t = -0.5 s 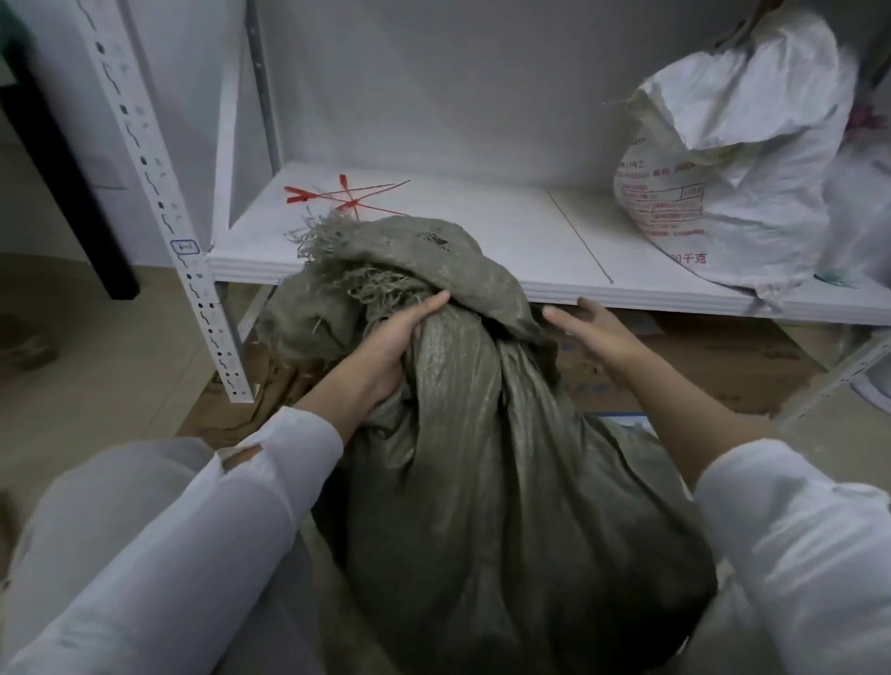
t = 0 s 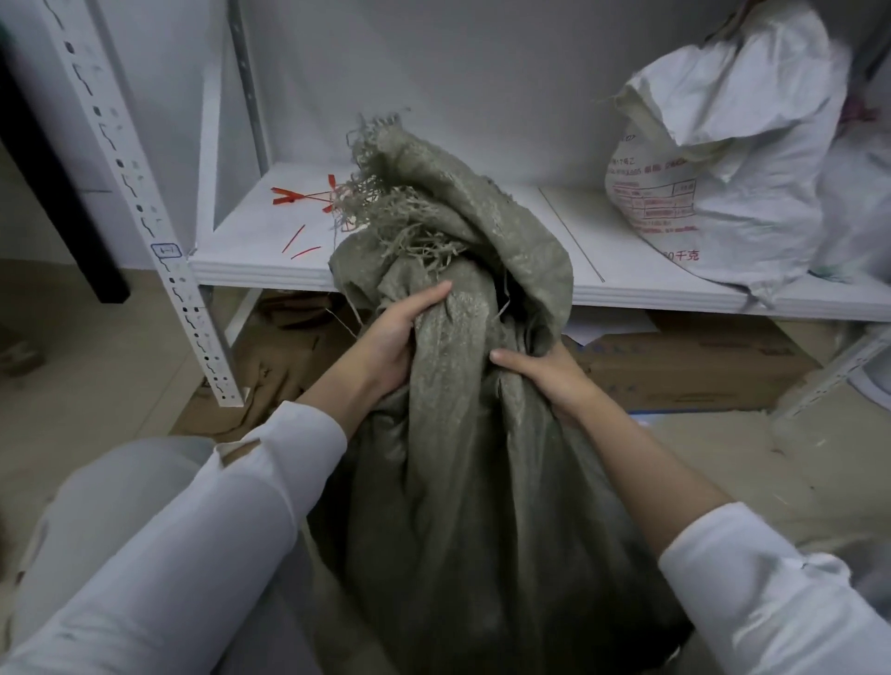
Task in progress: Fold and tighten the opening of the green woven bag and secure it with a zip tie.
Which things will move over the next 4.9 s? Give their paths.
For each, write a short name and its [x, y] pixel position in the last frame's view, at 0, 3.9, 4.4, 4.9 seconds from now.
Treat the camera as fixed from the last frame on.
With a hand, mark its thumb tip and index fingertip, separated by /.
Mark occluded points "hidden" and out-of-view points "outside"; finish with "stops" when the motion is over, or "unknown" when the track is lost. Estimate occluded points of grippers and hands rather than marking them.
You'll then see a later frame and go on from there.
green woven bag: [473, 425] [504, 434] [483, 453] [492, 453]
left hand: [455, 289]/[479, 297] [426, 375]/[422, 371] unknown
right hand: [482, 354]/[493, 325] [525, 169]/[546, 178] [413, 268]/[411, 259] [511, 327]/[533, 300]

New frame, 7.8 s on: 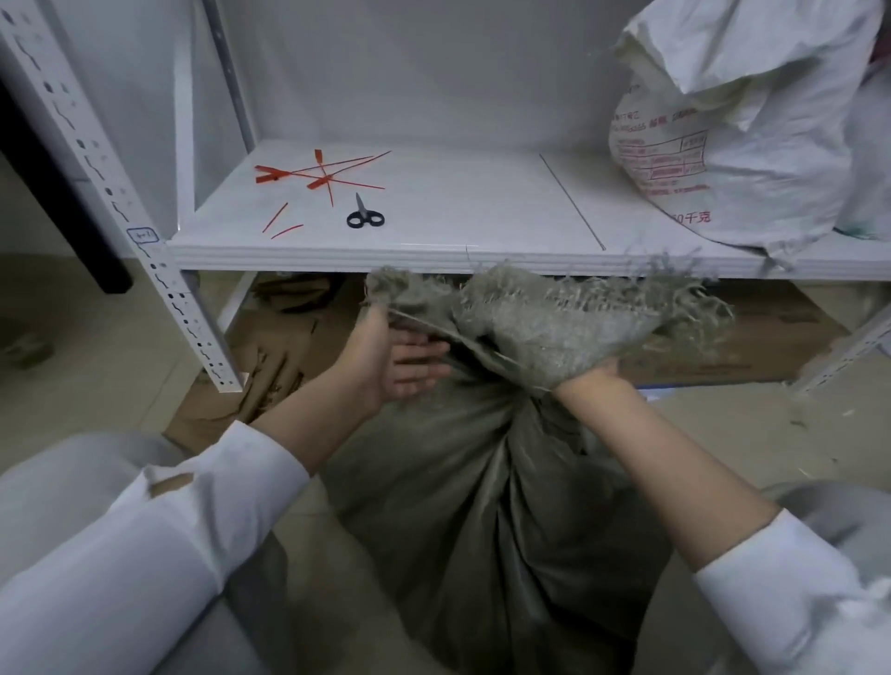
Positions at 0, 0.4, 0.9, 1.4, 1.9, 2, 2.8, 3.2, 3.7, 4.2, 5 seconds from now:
green woven bag: [508, 459] [500, 475] [500, 452] [495, 453] [473, 453] [464, 452] [459, 458] [464, 458] [465, 501] [456, 503] [473, 478]
left hand: [396, 309]/[436, 340] [486, 386]/[485, 350] [411, 331]/[397, 337] [448, 336]/[420, 301] [515, 416]/[499, 395] [506, 394]/[485, 357] [472, 373]/[481, 373] [470, 374]/[467, 368] [479, 384]/[437, 389] [427, 395]/[413, 383] [428, 387]/[429, 376]
right hand: [539, 348]/[555, 332] [517, 355]/[515, 359] [555, 337]/[556, 300] [548, 334]/[553, 299] [470, 336]/[491, 307] [431, 348]/[458, 317] [466, 444]/[482, 360] [451, 431]/[463, 401] [461, 434]/[459, 414] [422, 461]/[445, 439] [438, 412]/[440, 376]

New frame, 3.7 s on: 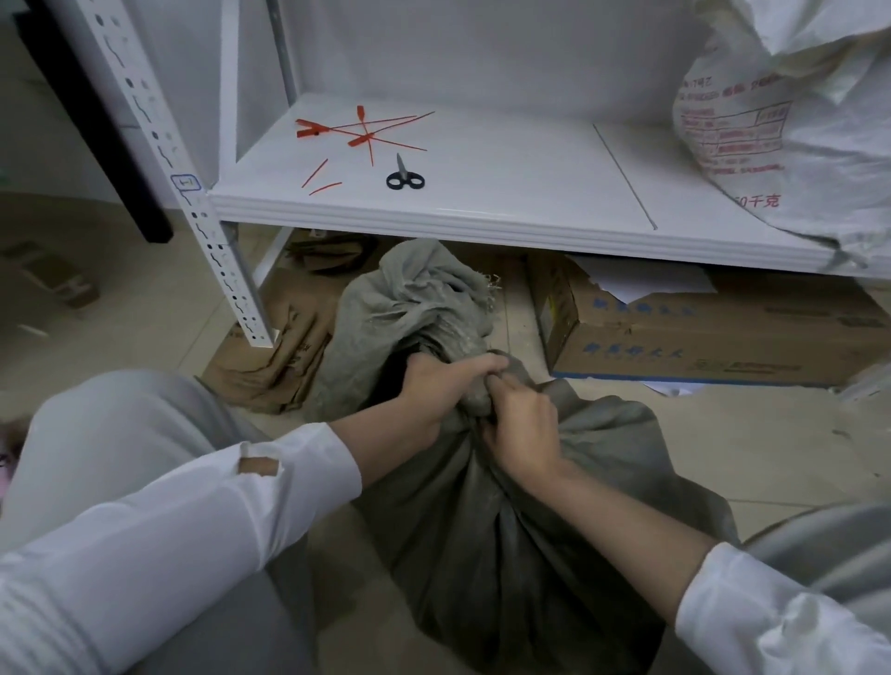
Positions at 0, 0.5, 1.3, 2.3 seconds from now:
green woven bag: [487, 473] [478, 474] [498, 451] [494, 462]
left hand: [515, 357]/[467, 360] [458, 365]/[444, 351] [459, 357]/[461, 346] [513, 376]/[486, 331]
right hand: [488, 407]/[487, 386] [448, 430]/[472, 410] [469, 381]/[474, 345] [481, 351]/[490, 332]

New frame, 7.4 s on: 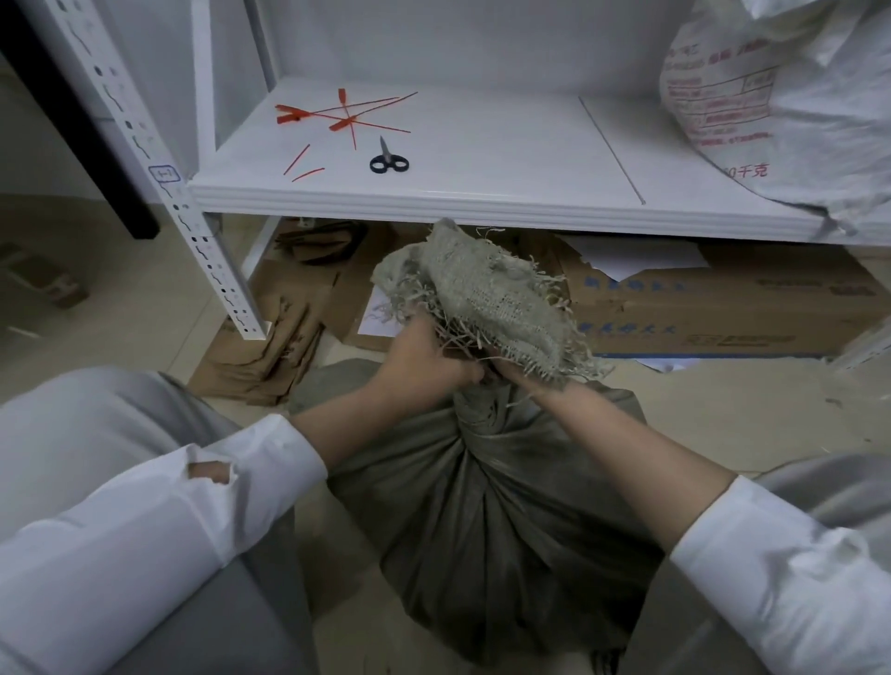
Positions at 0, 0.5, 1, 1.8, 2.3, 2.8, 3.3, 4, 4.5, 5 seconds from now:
green woven bag: [487, 452] [481, 457] [474, 451] [465, 414] [455, 423] [458, 432] [434, 453] [430, 456] [407, 442] [423, 438]

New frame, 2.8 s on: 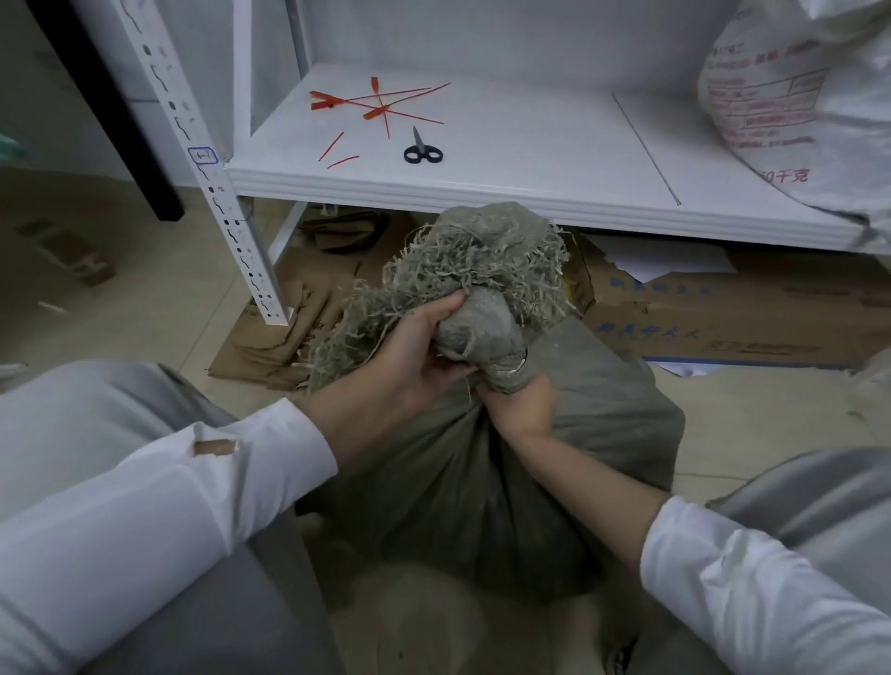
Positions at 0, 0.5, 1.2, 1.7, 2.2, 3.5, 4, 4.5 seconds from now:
green woven bag: [487, 425] [466, 444] [464, 447] [441, 432] [459, 429] [485, 465] [496, 470] [483, 470]
left hand: [466, 297]/[478, 304] [466, 294]/[490, 304] [450, 288]/[479, 298] [450, 293]/[480, 301] [448, 295]/[483, 304] [471, 354]/[488, 369] [462, 331]/[451, 325] [490, 329]/[463, 298]
right hand: [476, 377]/[504, 367] [510, 384]/[504, 378] [489, 379]/[476, 368] [472, 380]/[490, 355] [490, 362]/[489, 356] [482, 379]/[488, 334] [566, 341]/[572, 387] [456, 361]/[455, 341]

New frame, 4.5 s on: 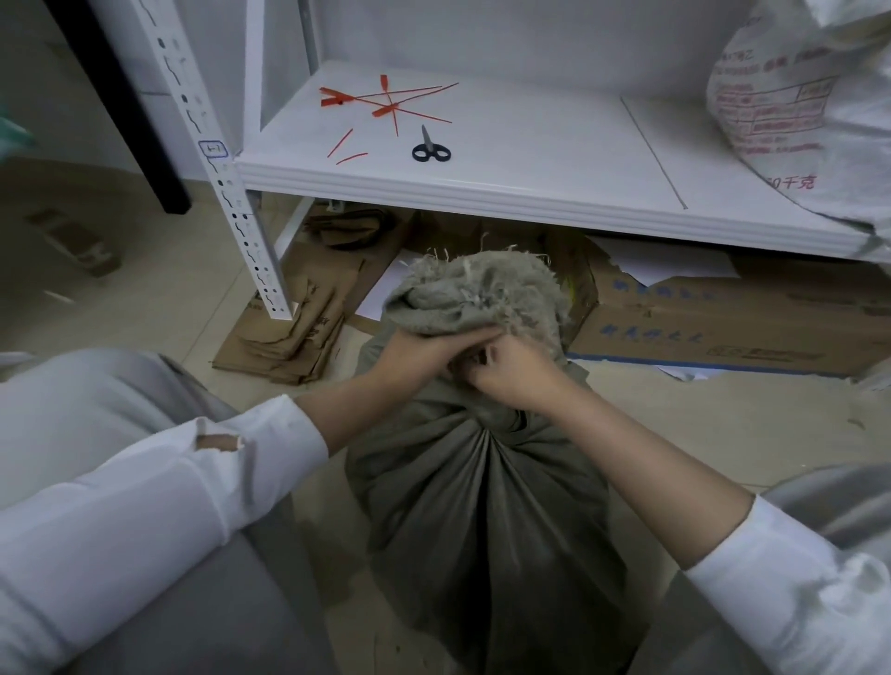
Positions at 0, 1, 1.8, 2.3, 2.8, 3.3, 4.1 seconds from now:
green woven bag: [484, 466] [487, 467] [472, 459] [440, 426] [428, 392] stops
red zip tie: [391, 103] [391, 103] [391, 103] [391, 103] [391, 103] [391, 103] [417, 107]
left hand: [495, 326]/[469, 295] [460, 305]/[437, 293] [460, 344]/[448, 298] [433, 320]/[415, 292] [402, 307]/[384, 307] [388, 310]/[362, 310] [386, 309]/[363, 311]
right hand: [461, 358]/[460, 338] [464, 337]/[482, 287] [441, 275]/[451, 266] [395, 204]/[398, 197] [362, 153]/[384, 154] [372, 137]/[399, 162] [410, 116]/[407, 124]

